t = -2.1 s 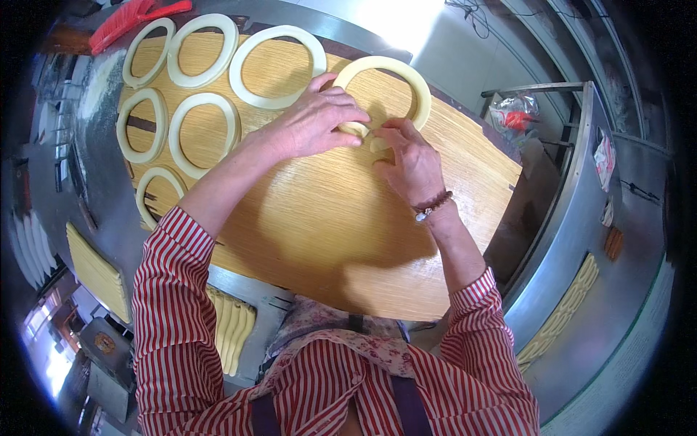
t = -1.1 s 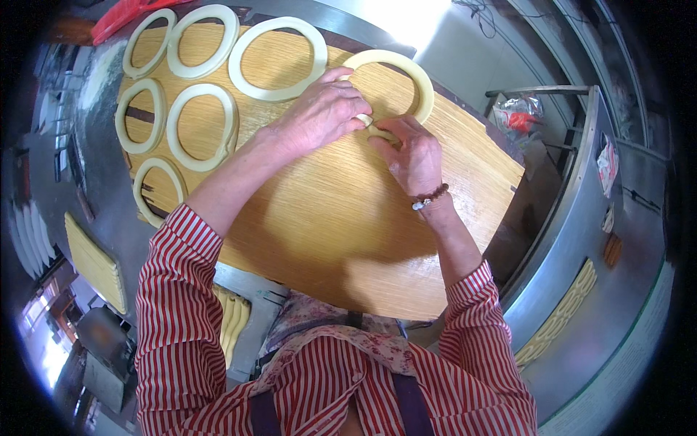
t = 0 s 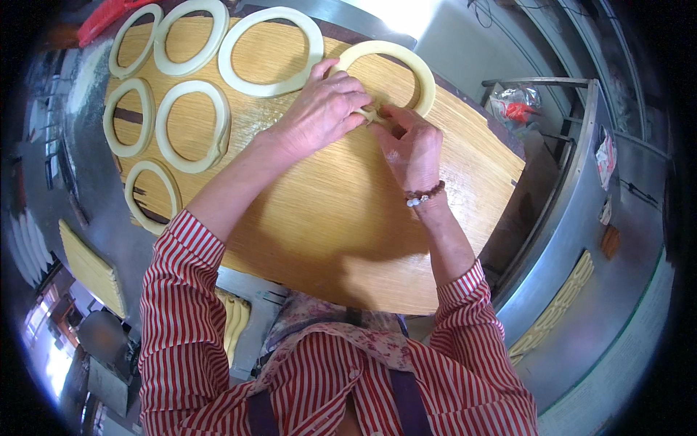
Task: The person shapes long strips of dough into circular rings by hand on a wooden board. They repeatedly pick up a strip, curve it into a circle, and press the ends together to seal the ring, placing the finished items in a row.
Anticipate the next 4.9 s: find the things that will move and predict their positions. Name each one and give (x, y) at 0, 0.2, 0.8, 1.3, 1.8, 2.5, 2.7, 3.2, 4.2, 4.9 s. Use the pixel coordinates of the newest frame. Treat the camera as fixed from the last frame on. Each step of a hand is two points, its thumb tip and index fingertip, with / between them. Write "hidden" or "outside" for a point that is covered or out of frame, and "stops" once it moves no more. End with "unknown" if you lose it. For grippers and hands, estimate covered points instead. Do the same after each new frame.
left hand: (360, 116)/(366, 104) (351, 115)/(368, 99) (352, 122)/(368, 109) (359, 116)/(363, 105) (366, 116)/(365, 111) (362, 119)/(362, 111) (366, 120)/(363, 116) (355, 115)/(365, 104) (361, 120)/(362, 112) (355, 114)/(372, 91)
right hand: (378, 124)/(382, 110) (369, 124)/(379, 110) (390, 135)/(393, 117) (389, 127)/(392, 110) (385, 123)/(383, 112) (381, 123)/(380, 113) (378, 124)/(376, 114) (366, 126)/(374, 112) (377, 125)/(379, 118) (367, 121)/(368, 112)

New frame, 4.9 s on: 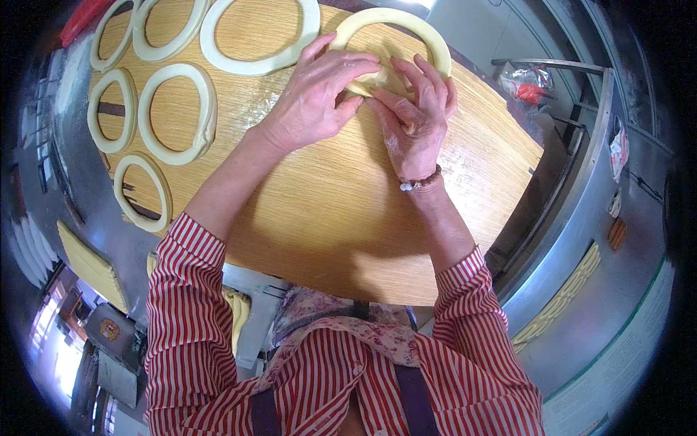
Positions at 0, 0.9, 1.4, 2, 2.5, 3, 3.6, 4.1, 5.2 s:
pale yellow dough ring: (390, 53) (399, 58) (395, 58) (393, 54) (377, 70) (341, 179) stops
left hand: (358, 96)/(377, 70) (371, 71)/(391, 57) (381, 81)/(390, 66) (364, 99)/(362, 93) (351, 111)/(354, 96) (233, 246)/(225, 233) (264, 292)/(274, 287) (268, 287)/(281, 282) (207, 349)/(201, 345)
right hand: (372, 104)/(372, 94) (378, 119)/(373, 97) (380, 113)/(381, 104) (380, 102)/(384, 93) (374, 117)/(376, 101) (333, 325)/(331, 322) (289, 277)/(281, 269) (268, 280)/(264, 274) unknown

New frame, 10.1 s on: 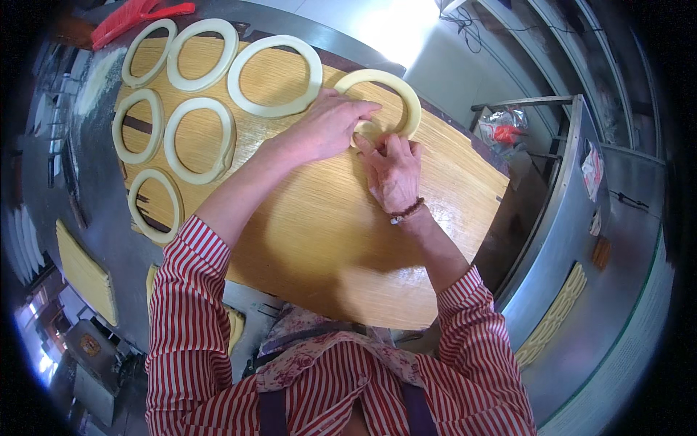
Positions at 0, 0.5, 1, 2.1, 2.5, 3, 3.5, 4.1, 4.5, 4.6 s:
pale yellow dough ring: (376, 109) (381, 110) (385, 112) (396, 122) (389, 135) (390, 129) (388, 129) (388, 127) (382, 120) (383, 117)
left hand: (349, 119)/(374, 107) (373, 132)/(383, 117) (374, 160)/(391, 141) (340, 131)/(369, 108) (389, 110)/(394, 86) (391, 101)/(400, 83) (390, 92)/(392, 81) (377, 102)/(371, 75) (353, 97)/(349, 76) (361, 92)/(360, 71)
right hand: (366, 157)/(359, 140) (411, 164)/(411, 149) (430, 125)/(439, 114) (438, 161)/(429, 141) (411, 120)/(420, 99) (416, 115)/(420, 96) (404, 100)/(406, 87) (392, 102)/(392, 79) (382, 88)/(383, 69) (382, 88)/(383, 69)

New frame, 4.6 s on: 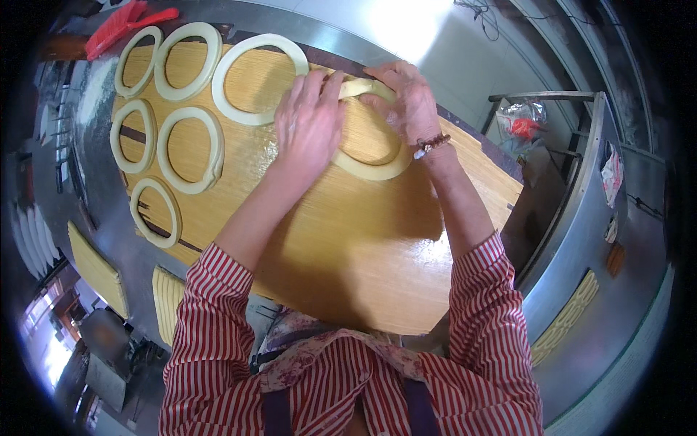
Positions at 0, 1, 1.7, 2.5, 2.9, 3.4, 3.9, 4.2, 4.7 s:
pale yellow dough ring: (368, 129) (362, 127) (366, 125) (357, 127) (355, 128) (355, 129) (353, 131) (356, 124) (353, 130)
left hand: (341, 103)/(339, 78) (368, 82)/(368, 74) (375, 86)/(385, 70) (342, 139)/(344, 124) (360, 89)/(362, 77) (363, 87)/(365, 79) (366, 87)/(363, 79) (364, 82)/(364, 74) (362, 90)/(366, 75)
right hand: (368, 95)/(368, 72) (374, 90)/(378, 74) (396, 102)/(401, 81) (361, 166)/(364, 148) (382, 94)/(384, 78) (382, 92)/(377, 79) (373, 97)/(375, 84) (373, 87)/(374, 76) (379, 90)/(377, 79)

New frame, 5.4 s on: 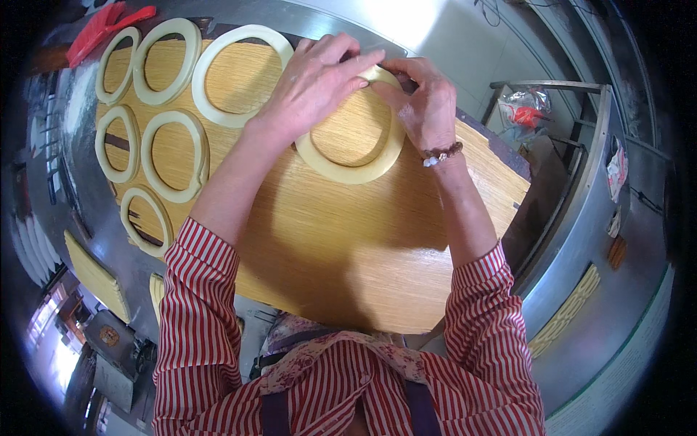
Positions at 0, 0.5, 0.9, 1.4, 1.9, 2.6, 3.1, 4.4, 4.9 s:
pale yellow dough ring: (351, 124) (346, 125) (356, 125) (347, 119) (348, 118) (344, 121) (345, 113) (340, 181) (340, 181)
left hand: (356, 82)/(371, 57) (333, 89)/(329, 41) (319, 110)/(311, 84) (329, 80)/(328, 58) (341, 85)/(352, 55) (339, 161)/(355, 138) (321, 151)/(324, 118) (242, 364)/(223, 361) (240, 372)/(224, 369)
right hand: (378, 86)/(385, 62) (377, 104)/(388, 74) (339, 86)/(332, 65) (348, 74)/(343, 49) (371, 101)/(388, 60) (365, 182)/(366, 159) (339, 165)/(347, 148) (249, 355)/(232, 352) (247, 365)/(233, 366)

